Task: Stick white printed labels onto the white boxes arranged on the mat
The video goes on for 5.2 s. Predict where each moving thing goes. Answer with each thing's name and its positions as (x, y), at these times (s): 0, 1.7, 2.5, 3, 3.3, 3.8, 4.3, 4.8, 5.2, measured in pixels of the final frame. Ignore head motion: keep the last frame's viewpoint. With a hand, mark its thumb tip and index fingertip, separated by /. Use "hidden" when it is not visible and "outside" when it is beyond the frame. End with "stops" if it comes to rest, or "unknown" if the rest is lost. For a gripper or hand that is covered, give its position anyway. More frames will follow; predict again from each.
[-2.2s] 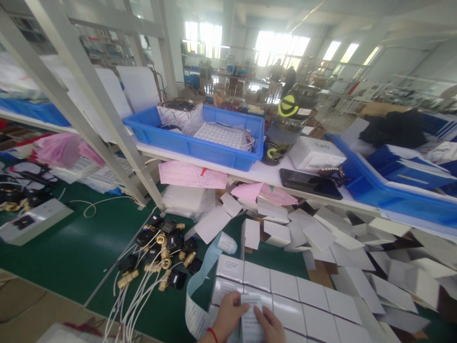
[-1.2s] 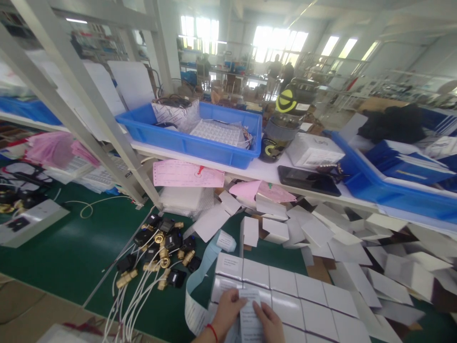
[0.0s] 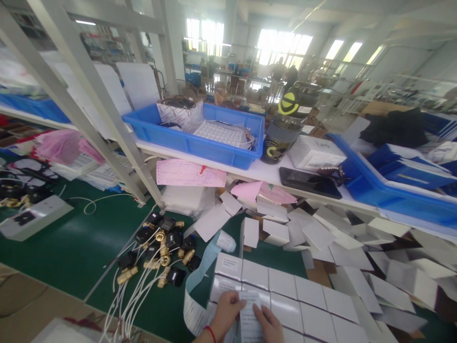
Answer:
long blue-backed strip of white labels: (191, 311) hidden hidden hidden (193, 313) (193, 314) (196, 319) stops
pink paper form with red pin: (191, 173) (191, 174) (192, 172) (195, 170) (196, 173) (195, 170) (198, 170) stops
left hand: (248, 301)/(238, 307) (170, 175)/(170, 175) (166, 162)/(180, 157) (181, 161)/(188, 151) (188, 158)/(183, 159) (187, 152)/(182, 152) (186, 152)/(185, 150) (185, 152)/(185, 151) (182, 151)/(186, 152)

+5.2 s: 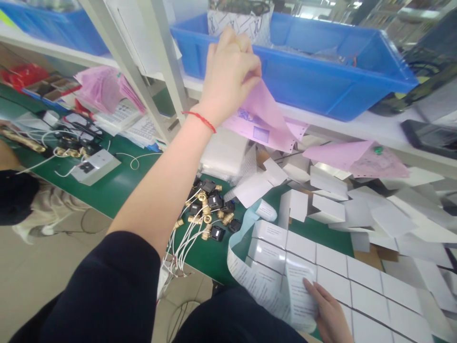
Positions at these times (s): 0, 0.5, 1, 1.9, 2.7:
right hand: (302, 279)/(302, 282) (299, 280)/(300, 282) (298, 282)/(298, 284) (300, 276)/(293, 277) (308, 282)/(301, 285)

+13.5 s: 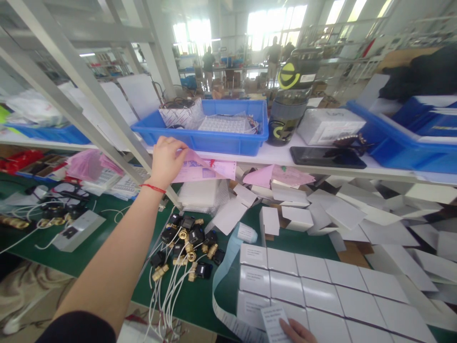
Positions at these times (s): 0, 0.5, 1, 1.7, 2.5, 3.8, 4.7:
long blue-backed strip of white labels: hidden (222, 306) (230, 305) (241, 292) (236, 282) (238, 282) (238, 294)
white printed label: hidden (272, 307) (290, 299) (291, 262) (287, 251) (284, 250) (286, 255)
left hand: (187, 149)/(188, 151) (231, 229)/(229, 227) (280, 296)/(283, 309) (291, 261)/(285, 270) (286, 261)/(287, 259) (291, 268)/(295, 258) (290, 283)/(283, 287)

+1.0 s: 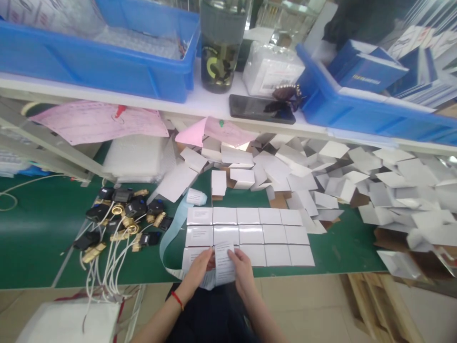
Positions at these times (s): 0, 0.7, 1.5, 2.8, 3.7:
long blue-backed strip of white labels: (168, 269) (178, 255) (176, 247) (178, 247) (177, 257)
white printed label: (224, 248) (228, 219) (227, 210) (226, 210) (227, 214)
left hand: (214, 249)/(219, 256) (228, 218)/(224, 226) (225, 218)/(226, 217) (230, 222)/(234, 214) (227, 235)/(222, 239)
right hand: (228, 250)/(227, 253) (231, 220)/(231, 225) (231, 212)/(229, 220) (233, 215)/(231, 223) (231, 241)/(229, 239)

